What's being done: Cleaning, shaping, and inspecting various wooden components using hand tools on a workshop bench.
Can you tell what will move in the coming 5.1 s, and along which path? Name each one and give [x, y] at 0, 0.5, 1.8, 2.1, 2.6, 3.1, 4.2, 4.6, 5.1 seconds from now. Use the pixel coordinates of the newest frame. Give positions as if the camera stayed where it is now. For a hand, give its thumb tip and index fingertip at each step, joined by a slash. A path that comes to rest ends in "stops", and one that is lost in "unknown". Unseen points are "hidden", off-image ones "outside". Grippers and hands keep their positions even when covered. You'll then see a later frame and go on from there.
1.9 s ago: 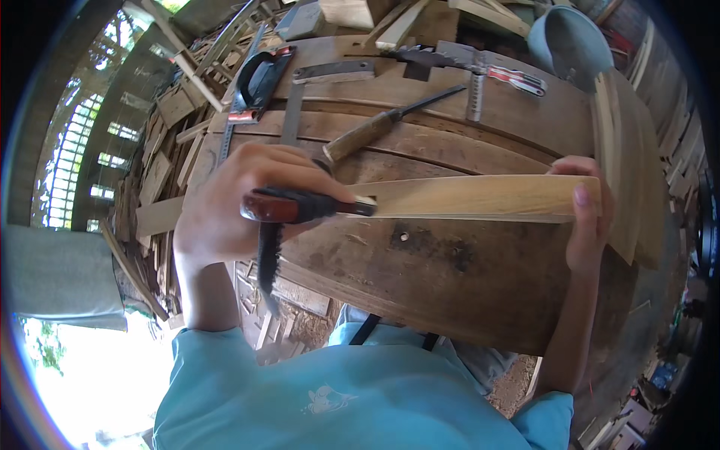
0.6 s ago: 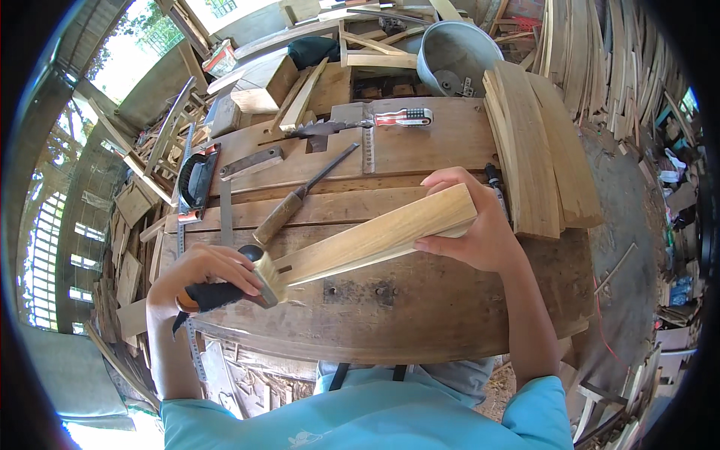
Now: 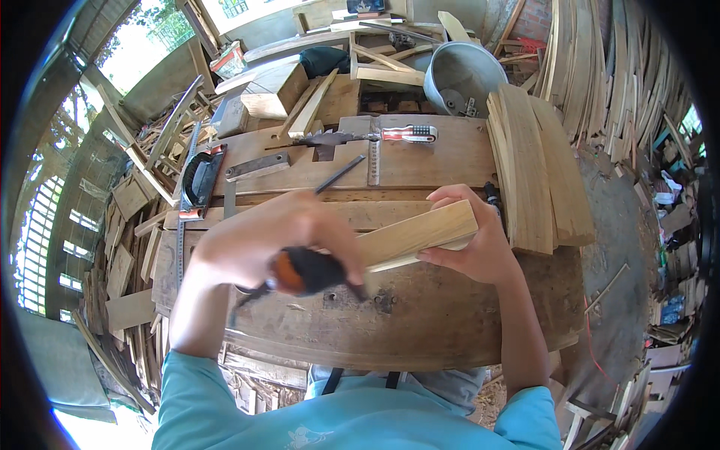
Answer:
paintbrush with black-wrapped orange handle: [332, 277] [459, 241] [237, 300] [289, 279] [433, 216] [374, 229] [402, 328] [417, 332] [453, 256]
tapered wooden board: [382, 246] [359, 272] [370, 248] [371, 250] [380, 257] [386, 253] [369, 284] [368, 276] [376, 299]
left hand: [334, 288]/[358, 277] [455, 256]/[480, 241] [239, 318]/[245, 303] [291, 291]/[307, 279] [434, 230]/[455, 212] [395, 240]/[398, 210] [410, 334]/[417, 315] [420, 345]/[436, 318] [436, 250]/[455, 231]
right hand: [420, 258]/[431, 200] [434, 269]/[440, 210] [423, 254]/[436, 201] [426, 255]/[435, 200] [422, 254]/[439, 199] [429, 259]/[450, 181] [432, 342]/[479, 279] [430, 332]/[496, 260] [432, 332]/[496, 256]

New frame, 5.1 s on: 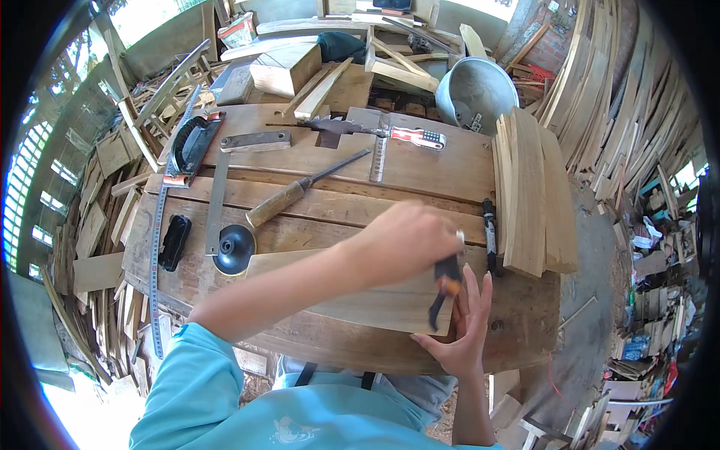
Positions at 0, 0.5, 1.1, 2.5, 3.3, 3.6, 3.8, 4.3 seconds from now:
paintbrush with black-wrapped orange handle: [448, 264] [408, 253] [394, 281] [351, 246] [349, 302] [346, 279] [315, 236] [296, 276]
tapered wooden board: [362, 297] [352, 293] [356, 295] [369, 285] [377, 284] [372, 288] [362, 282] [365, 283]
left hand: [432, 256]/[453, 241] [411, 269]/[405, 256] [398, 307]/[387, 292] [347, 258]/[360, 230] [342, 310]/[362, 289] [353, 302]/[345, 285] [317, 243]/[323, 221] [307, 296]/[302, 284]
right hand: [414, 336]/[488, 271] [414, 338]/[467, 272] [413, 337]/[454, 279] [417, 335]/[448, 285] [419, 336]/[444, 287] stops

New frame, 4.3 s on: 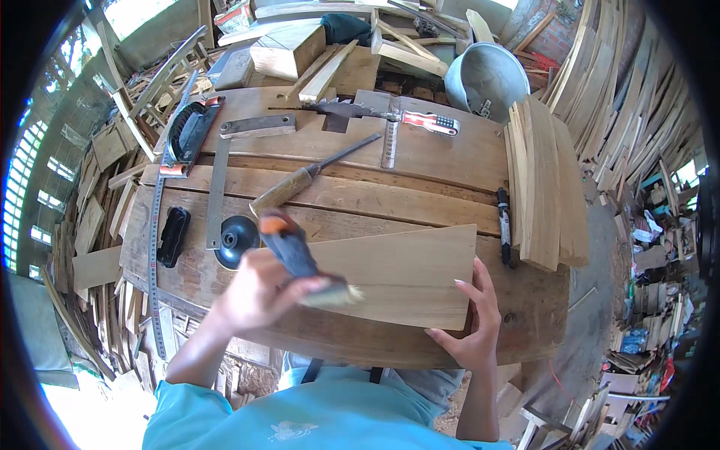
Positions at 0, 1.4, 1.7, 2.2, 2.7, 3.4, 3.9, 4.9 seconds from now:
paintbrush with black-wrapped orange handle: [306, 270] [364, 316] [431, 349] [488, 282] [492, 309] [559, 318] [545, 282] [453, 281]
tapered wooden board: [377, 276] [367, 272] [367, 272] [374, 275] [374, 275] [381, 326] [383, 301] [305, 254]
left hand: [318, 292]/[312, 279] [366, 329]/[344, 319] [413, 366]/[402, 348] [395, 315]/[394, 234] [397, 312]/[378, 233] [379, 348]/[371, 307] [375, 314]/[368, 280] [290, 296]/[252, 252]
right hand: [430, 330]/[458, 282] [439, 338]/[461, 286] [411, 361]/[422, 312] [476, 299]/[489, 284] [495, 319]/[499, 301] [612, 294]/[597, 296] [595, 268]/[602, 259] [497, 259]/[495, 256]

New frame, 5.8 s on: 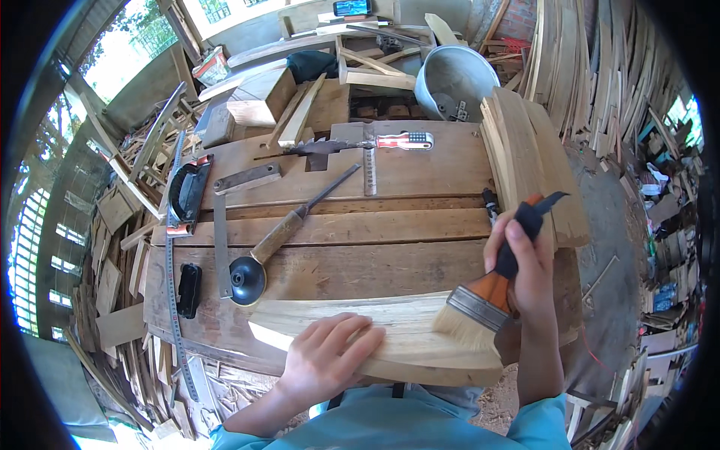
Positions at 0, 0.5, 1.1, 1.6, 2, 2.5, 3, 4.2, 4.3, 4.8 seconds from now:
paintbrush with black-wrapped orange handle: [492, 290] [473, 282] [458, 289] [468, 316] [481, 318] [453, 376] [459, 328] [411, 315] [398, 356] [410, 294]
tapered wooden board: [382, 335] [385, 332] [380, 324] [381, 320] [381, 319] [380, 320] [380, 322] [379, 317] stops
left hand: [365, 363]/[378, 332] [377, 362]/[404, 329] [374, 355]/[411, 330] [379, 360]/[403, 284] [382, 360]/[399, 284] unknown
right hand: [513, 221]/[496, 229] [474, 227]/[462, 235] [449, 231]/[442, 250] [473, 282]/[473, 292] [476, 309]/[477, 315] [445, 385]/[451, 372] [448, 337]/[456, 324] [404, 339]/[406, 321] [390, 375]/[393, 353] [408, 315]/[405, 297]

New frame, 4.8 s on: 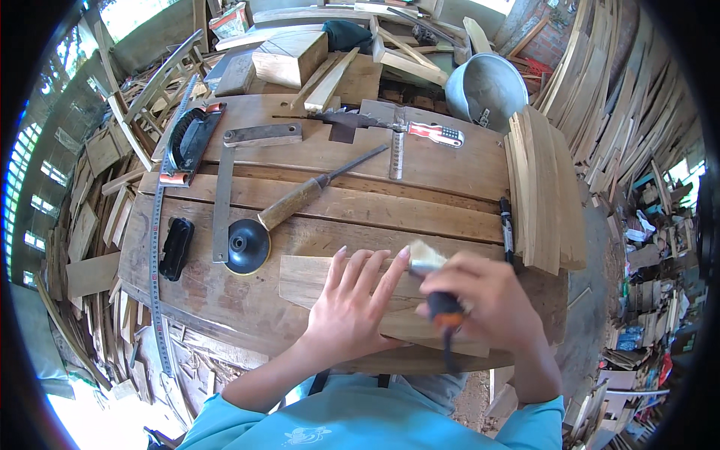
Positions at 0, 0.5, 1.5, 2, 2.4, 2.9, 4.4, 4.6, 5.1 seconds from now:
paintbrush with black-wrapped orange handle: [434, 287] [440, 269] [387, 274] [336, 317] [324, 293] [280, 275] [399, 253] [434, 247] [453, 239]
tapered wooden board: [390, 301] [390, 303] [387, 311] [393, 303] [388, 304] [378, 303] [401, 309] [407, 313] [399, 306]
left hand: [399, 337]/[405, 250] [402, 339]/[405, 250] [381, 293]/[380, 274] [346, 331]/[347, 311] [332, 295]/[332, 279] [291, 286]/[280, 258] [410, 265]/[409, 238] [425, 262]/[419, 225] [412, 335]/[410, 245]
right hand: [428, 308]/[430, 289] [429, 282]/[436, 262] [400, 287]/[399, 258] [413, 249]/[415, 239] [413, 251]/[413, 243] [416, 248]/[415, 242] [420, 268]/[424, 233] [420, 264]/[424, 228] [436, 245]/[426, 237]

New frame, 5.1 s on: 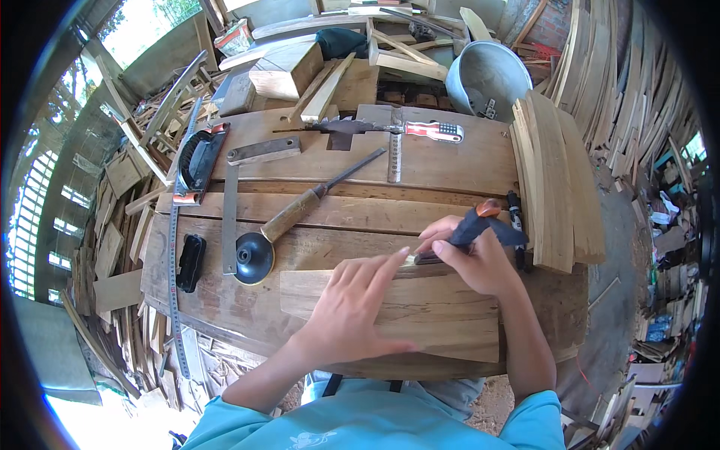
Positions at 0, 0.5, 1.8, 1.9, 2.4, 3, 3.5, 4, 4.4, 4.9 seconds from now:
paintbrush with black-wrapped orange handle: [456, 240] [483, 255] [536, 358] [538, 366] [549, 371] [475, 354] [478, 327] [457, 288] [463, 282] [405, 325]
tapered wooden board: [396, 312] [392, 314] [389, 296] [389, 293] [394, 278] [437, 260] [415, 260] [410, 266] [408, 254] [400, 248]
left hand: [414, 340]/[405, 249] [394, 347]/[409, 265] [363, 328]/[352, 263] [361, 326]/[350, 261] [372, 322]/[357, 245] [411, 328]/[401, 242] [406, 289]/[415, 246] [408, 278]/[409, 239] [406, 327]/[394, 235] [404, 319]/[389, 243]
right hand: [437, 247]/[428, 239] [468, 245]/[457, 246] [552, 372]/[521, 342] [553, 378]/[521, 352] [564, 376]/[533, 359] [476, 373]/[465, 331] [476, 361]/[463, 308] [439, 276]/[440, 244] [451, 254]/[444, 232] [387, 312]/[377, 298]

